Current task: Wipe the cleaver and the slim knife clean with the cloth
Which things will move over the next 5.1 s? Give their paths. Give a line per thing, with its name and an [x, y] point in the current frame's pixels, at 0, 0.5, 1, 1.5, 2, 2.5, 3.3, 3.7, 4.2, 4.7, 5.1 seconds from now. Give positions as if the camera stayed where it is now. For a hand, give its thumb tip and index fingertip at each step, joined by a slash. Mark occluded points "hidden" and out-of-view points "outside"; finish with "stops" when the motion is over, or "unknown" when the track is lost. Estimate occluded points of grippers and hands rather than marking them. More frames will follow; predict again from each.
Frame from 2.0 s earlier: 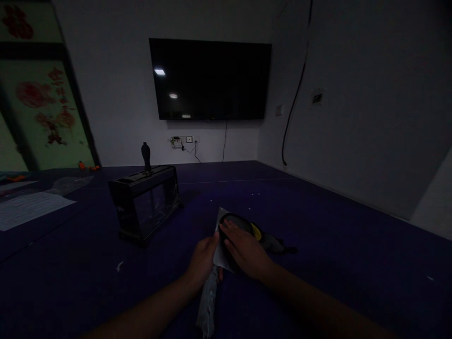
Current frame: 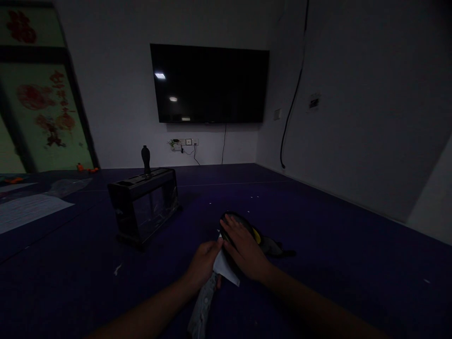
steel cleaver with wrapped handle: [219, 266] [218, 264] [220, 265] [218, 264] [219, 265] [219, 264] [215, 262] [213, 258] stops
left hand: [225, 239]/[228, 262] [220, 236]/[225, 259] [225, 239]/[227, 261] [220, 237]/[226, 258] [225, 239]/[227, 259] [221, 238]/[226, 260] [212, 231]/[224, 252] [207, 229]/[221, 252] [205, 229]/[223, 254] [201, 228]/[220, 250] [205, 228]/[218, 249]
right hand: [223, 243]/[220, 222] [227, 245]/[218, 229] [227, 239]/[222, 221] [228, 238]/[223, 224] [225, 243]/[219, 225] [230, 235]/[226, 219] [223, 253]/[213, 234] [226, 256]/[214, 241] [223, 265]/[208, 247] [228, 266]/[211, 253] [223, 271]/[206, 254]

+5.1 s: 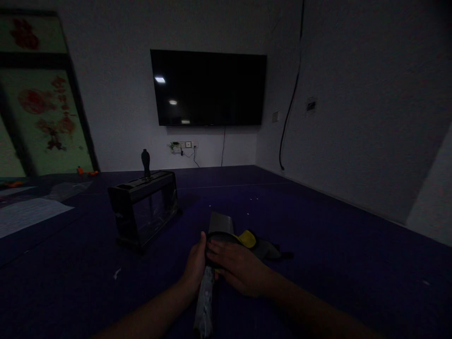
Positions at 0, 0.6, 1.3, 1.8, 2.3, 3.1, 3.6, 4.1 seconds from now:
steel cleaver with wrapped handle: [211, 263] [209, 259] [207, 257] [207, 254] [208, 255] [209, 256] [213, 256] [203, 227]
left hand: [204, 231]/[218, 252] [198, 231]/[218, 253] [195, 231]/[215, 247] [194, 231]/[212, 248] [196, 230]/[213, 250] [199, 231]/[215, 251] [205, 234]/[217, 249] [211, 229]/[204, 225]
right hand: [222, 274]/[205, 257] [226, 265]/[211, 248] [228, 265]/[213, 249] [228, 265]/[213, 251] [229, 265]/[214, 253] [229, 265]/[218, 257] [228, 266]/[221, 263] [232, 264]/[226, 263]

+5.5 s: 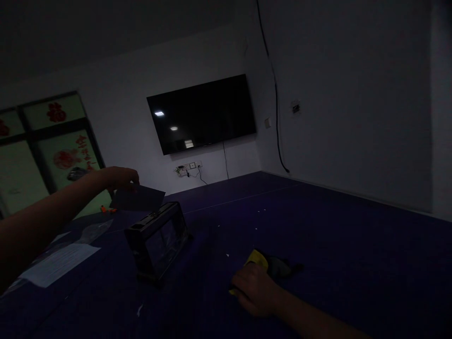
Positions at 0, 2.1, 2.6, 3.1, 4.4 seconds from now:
steel cleaver with wrapped handle: [125, 195] [148, 192] [157, 197] [165, 200] [170, 208]
left hand: [134, 191]/[136, 186] [152, 192]/[154, 190] [160, 200]/[162, 197] [181, 204]/[182, 199] unknown
right hand: [238, 294]/[237, 293] [237, 296]/[237, 294] [238, 297]/[237, 294] [239, 299]/[239, 296] [237, 284]/[237, 286]

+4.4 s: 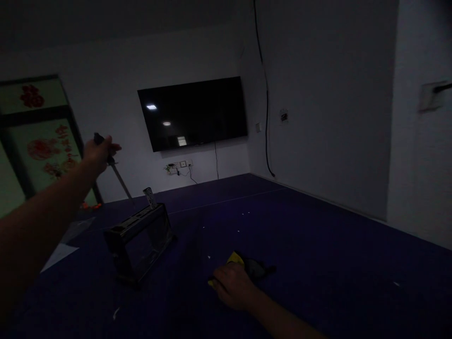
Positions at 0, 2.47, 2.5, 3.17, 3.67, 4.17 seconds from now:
yellow and grey cloth: [242, 266] [223, 278] [222, 277] [224, 281] stops
right hand: [215, 285]/[215, 286] [218, 262]/[210, 270] [218, 263]/[210, 269] [212, 265]/[214, 269] stops

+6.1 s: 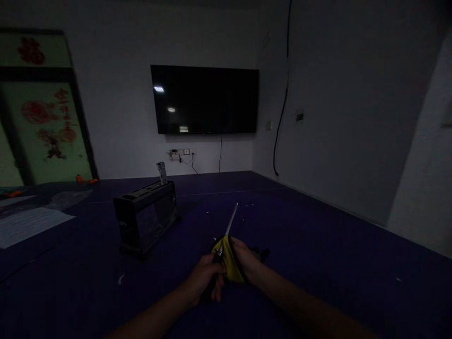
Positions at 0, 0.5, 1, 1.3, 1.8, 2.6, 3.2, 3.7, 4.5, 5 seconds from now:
left hand: [225, 269]/[225, 269] [226, 273]/[228, 270] [224, 272]/[226, 270] [225, 272]/[226, 270] [225, 277]/[228, 274] [230, 260]/[228, 276] [230, 263]/[226, 280] [229, 264]/[225, 282] [232, 266]/[230, 274] [232, 265]/[229, 273]

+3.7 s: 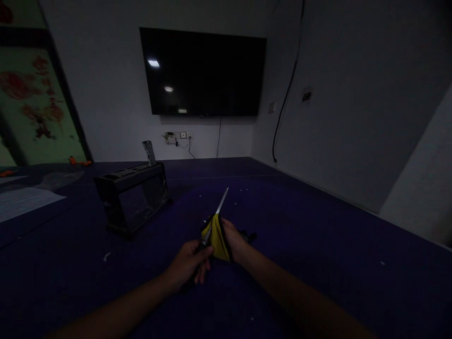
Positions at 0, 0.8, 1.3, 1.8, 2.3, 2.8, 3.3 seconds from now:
yellow and grey cloth: [221, 239] [223, 240] [222, 241] [227, 235] [231, 230] [232, 232] [230, 234]
slim knife with black handle: [211, 227] [217, 229] [216, 229] [217, 227] [221, 231] stops
left hand: [215, 246]/[210, 263] [218, 248]/[216, 255] [217, 248]/[216, 254] [217, 245]/[217, 251] [220, 251]/[217, 255] stops

